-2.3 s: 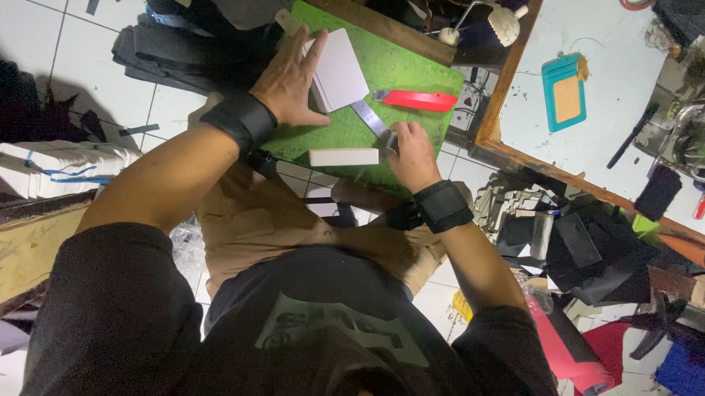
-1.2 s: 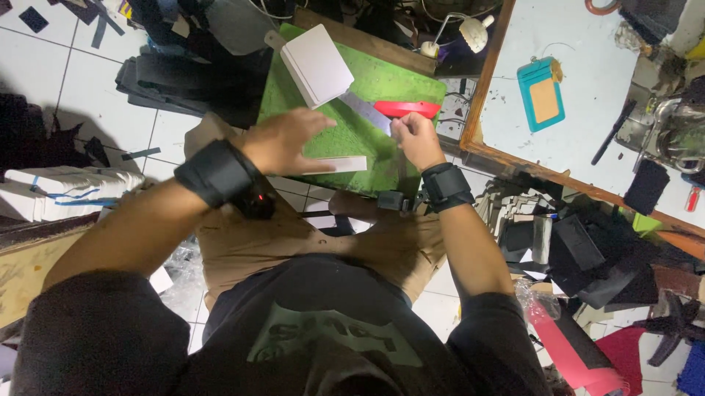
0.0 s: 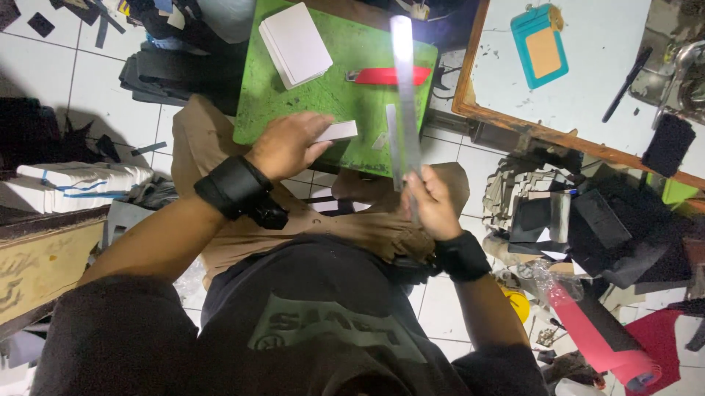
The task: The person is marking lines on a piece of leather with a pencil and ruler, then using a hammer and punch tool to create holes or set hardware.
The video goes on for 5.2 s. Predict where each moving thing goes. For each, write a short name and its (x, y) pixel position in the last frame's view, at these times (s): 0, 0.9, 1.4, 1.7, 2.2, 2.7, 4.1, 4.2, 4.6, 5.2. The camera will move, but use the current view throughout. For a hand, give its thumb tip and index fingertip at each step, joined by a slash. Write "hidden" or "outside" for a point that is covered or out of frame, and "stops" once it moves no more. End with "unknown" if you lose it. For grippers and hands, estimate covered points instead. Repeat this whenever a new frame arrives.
long steel ruler: (408, 119) (368, 115) (359, 113) (374, 108) (364, 102) (353, 110) stops
left hand: (329, 146)/(330, 116) (327, 146)/(328, 123) (328, 146)/(329, 121) (322, 152)/(326, 123) (320, 155)/(335, 133) (315, 152)/(334, 131) (320, 148)/(336, 128) (319, 150)/(336, 128) (316, 155)/(335, 132) (320, 156)/(336, 134)
right hand: (411, 175)/(404, 181) (375, 171)/(368, 178) (374, 170)/(365, 176) (384, 157)/(378, 161) (376, 154)/(380, 138) (393, 154)/(399, 142) (375, 161)/(381, 153) (378, 155)/(382, 147) (370, 163)/(376, 153) (390, 157)/(396, 147)

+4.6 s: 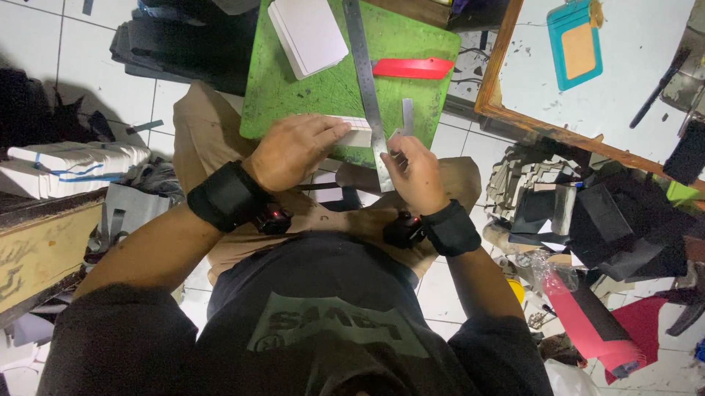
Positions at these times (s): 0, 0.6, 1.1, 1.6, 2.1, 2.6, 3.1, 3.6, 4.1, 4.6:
long steel ruler: (369, 96) (369, 96) (369, 96) (369, 96) (369, 96) (369, 96) (369, 96) (363, 100) (356, 89) (356, 89)
rubber-banded stack of cards: (335, 129) (334, 130) (336, 136) (336, 144) (338, 144) (341, 143) (338, 142) (336, 143) (337, 142) (348, 141)
small metal blade: (394, 134) (394, 134) (394, 142) (387, 141) (386, 142) (384, 143) (383, 144) (383, 146) (383, 149) (384, 153)
left hand: (326, 147)/(348, 123) (331, 148)/(349, 126) (332, 152)/(350, 124) (334, 154)/(345, 125) (337, 155)/(345, 126) (336, 154)/(345, 126) (333, 153)/(341, 125) (331, 153)/(340, 125) (332, 158)/(342, 124) (343, 159)/(356, 125)
right hand: (383, 155)/(389, 146) (403, 149)/(409, 138) (402, 155)/(397, 142) (398, 163)/(389, 144) (399, 159)/(390, 145) (402, 162)/(395, 152) (396, 156)/(393, 146) (392, 156)/(388, 144) (407, 161)/(409, 151) (393, 165)/(396, 153)

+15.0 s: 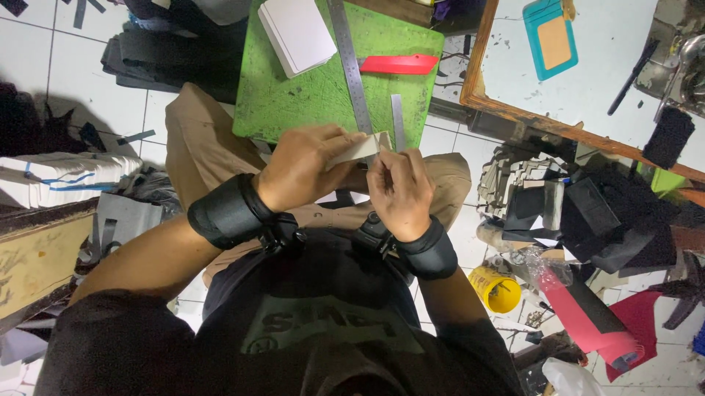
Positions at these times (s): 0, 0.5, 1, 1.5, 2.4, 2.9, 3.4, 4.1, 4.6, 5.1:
rubber-banded stack of cards: (355, 151) (350, 137) (341, 128) stops
small metal blade: (380, 146) (397, 155) (391, 149) stops
right hand: (380, 159)/(382, 151) (397, 165)/(402, 157) (391, 165)/(397, 158) (390, 165)/(395, 158) (392, 164)/(397, 157) (392, 164)/(396, 155) (391, 162)/(396, 157) (393, 163)/(397, 154) (389, 164)/(394, 157) (389, 167)/(394, 155)

